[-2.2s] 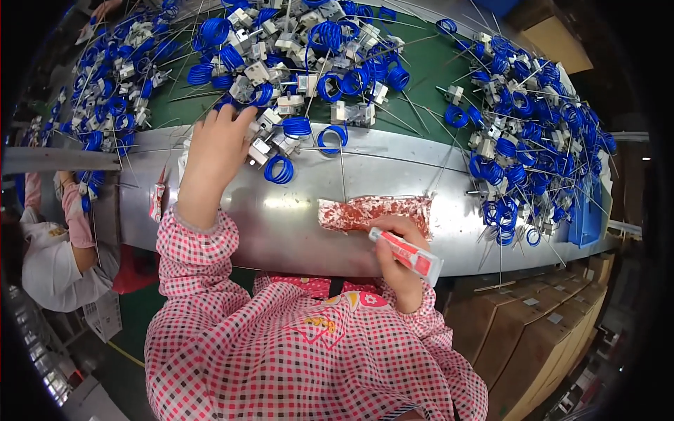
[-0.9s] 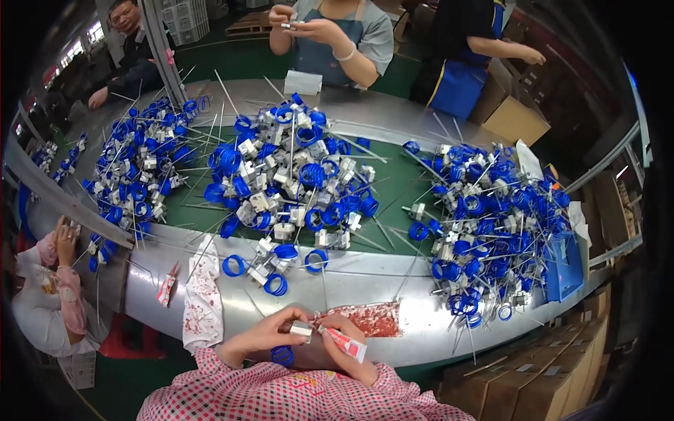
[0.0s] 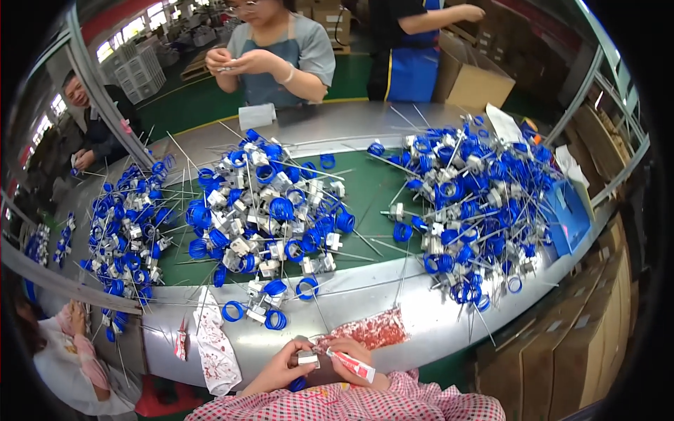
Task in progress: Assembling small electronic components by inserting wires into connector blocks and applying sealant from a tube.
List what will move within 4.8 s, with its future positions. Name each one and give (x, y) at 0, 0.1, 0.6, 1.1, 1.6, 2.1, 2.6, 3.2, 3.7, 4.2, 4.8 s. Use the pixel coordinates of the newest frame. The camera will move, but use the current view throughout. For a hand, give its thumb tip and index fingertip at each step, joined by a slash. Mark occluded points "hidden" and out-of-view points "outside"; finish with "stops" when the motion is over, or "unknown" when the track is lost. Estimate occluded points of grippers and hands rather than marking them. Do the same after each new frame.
red and white sealant tube: (354, 365) (357, 366) (358, 359) (359, 367) (455, 355) (463, 368) (420, 405) (394, 395) (385, 390) (379, 393) (376, 387)
white thermostat block with blue coil: (306, 359) (308, 357) (312, 362) (305, 362) (312, 340) (306, 330) (341, 363) (348, 365) (351, 362) (355, 358) (357, 352)
left hand: (313, 366)/(310, 351) (314, 364)/(311, 349) (319, 372)/(315, 357) (313, 367)/(305, 351) (325, 347)/(312, 316) (278, 328)/(315, 304) (310, 359)/(361, 339) (316, 357)/(365, 337) (313, 353)/(364, 334) (325, 342)/(373, 335) (322, 327)/(374, 329)
right hand: (334, 357)/(334, 349) (336, 356)/(336, 348) (339, 353)/(336, 344) (341, 357)/(339, 348) (469, 337)/(454, 329) (479, 360)/(465, 338) (455, 410)/(419, 402) (425, 405)/(396, 399) (402, 404)/(384, 398) (392, 414)/(380, 396) (384, 412)/(377, 390)

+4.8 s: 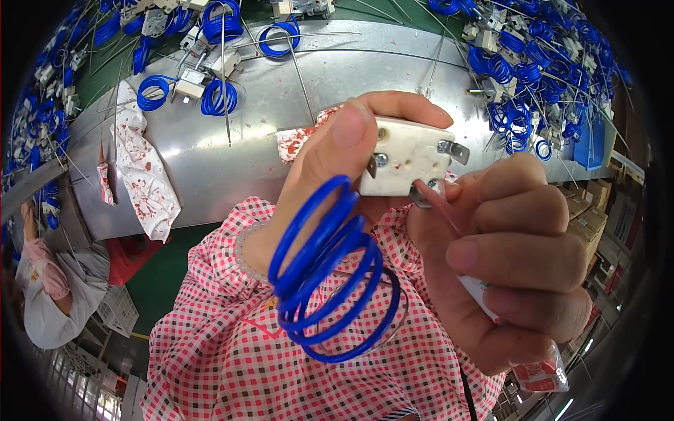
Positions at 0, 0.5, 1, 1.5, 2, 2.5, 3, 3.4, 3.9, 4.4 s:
red and white sealant tube: (482, 295) (498, 276) (587, 303) (532, 345) (545, 340) (572, 299) (519, 355) (577, 277) (554, 272) (552, 233)
white thermostat block with blue coil: (405, 160) (402, 164) (399, 168) (388, 143) (399, 154) (397, 160) (395, 152) (387, 118) hidden hidden
left hand: (323, 67)/(435, 112) (324, 79)/(437, 124) (333, 97)/(435, 136) (296, 76)/(418, 111) (326, 80)/(426, 118) (332, 84)/(432, 125) (325, 88)/(428, 122) (318, 50)/(416, 85) unknown
right hand: (512, 397)/(481, 304) (537, 361)/(492, 290) (548, 339)/(506, 279) (500, 338)/(483, 277) (507, 338)/(491, 278) (547, 321)/(512, 262) (486, 346)/(480, 278) (554, 289)/(536, 227) (570, 257)/(564, 245) (569, 205)/(553, 197)

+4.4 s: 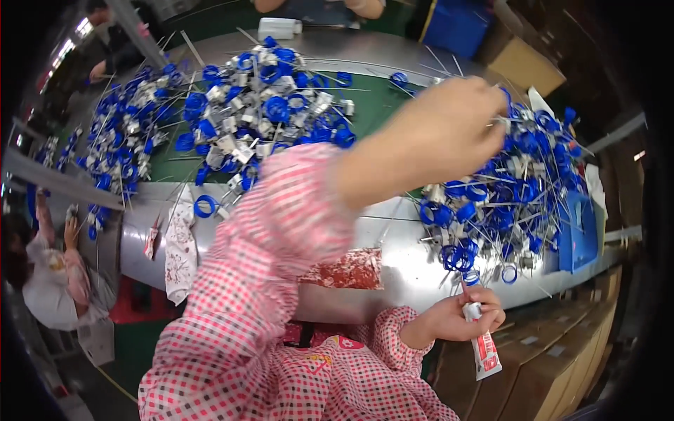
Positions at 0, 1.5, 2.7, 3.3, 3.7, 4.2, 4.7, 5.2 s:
red and white sealant tube: (481, 339) (353, 312) (317, 308) (320, 308) (378, 349) (358, 341) (392, 270) (383, 178)
white thermostat block with blue coil: hidden (122, 186) (240, 330) (233, 252) (285, 287) (298, 292) (291, 241) (312, 218)
left hand: (494, 127)/(487, 116) (98, 195)/(112, 169) (274, 294)/(280, 273) (229, 219)/(253, 249) (281, 219)/(304, 291) (305, 222)/(322, 304) (292, 196)/(311, 249) (297, 178)/(337, 205)
right hand: (497, 311)/(482, 309) (330, 281)/(332, 280) (292, 288)/(299, 279) (302, 280)/(308, 277) (412, 363)/(393, 321) (388, 369)/(372, 328) (402, 270)/(390, 225) (366, 155)/(377, 153)

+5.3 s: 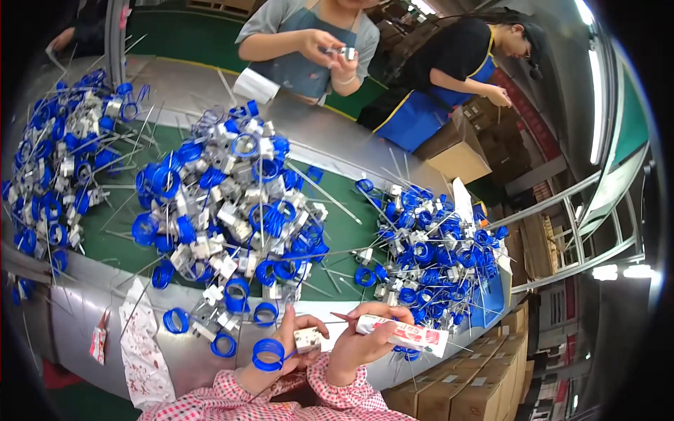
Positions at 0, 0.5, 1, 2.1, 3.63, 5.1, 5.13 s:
red and white sealant tube: (402, 334) (421, 415) outside outside outside outside outside
white thermostat block with blue coil: (306, 339) (337, 381) (342, 420) outside outside hidden hidden
left hand: (287, 304)/(325, 332) (318, 330)/(353, 374) (330, 371)/(356, 410) (342, 378)/(366, 418) (343, 377)/(353, 415) unknown
right hand: (398, 321)/(393, 307) (450, 414)/(436, 400) outside outside outside outside/(409, 419) outside/(409, 418)

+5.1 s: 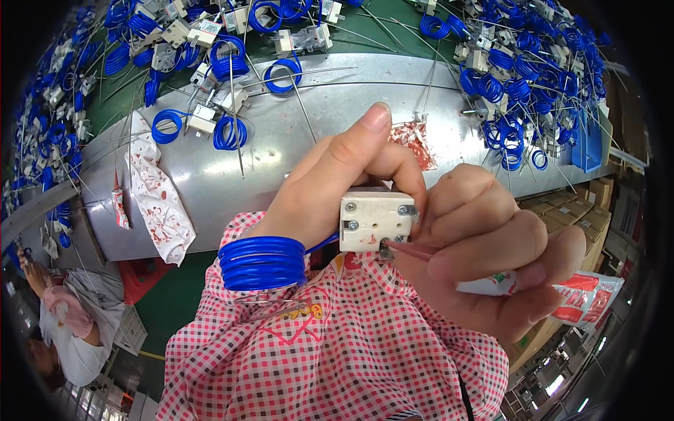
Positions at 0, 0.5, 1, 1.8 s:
red and white sealant tube: (511, 284) (546, 288) (556, 283) (553, 269)
right hand: (560, 308)/(528, 278) (550, 353)/(517, 280) (554, 309)/(528, 251) (557, 282)/(517, 216)

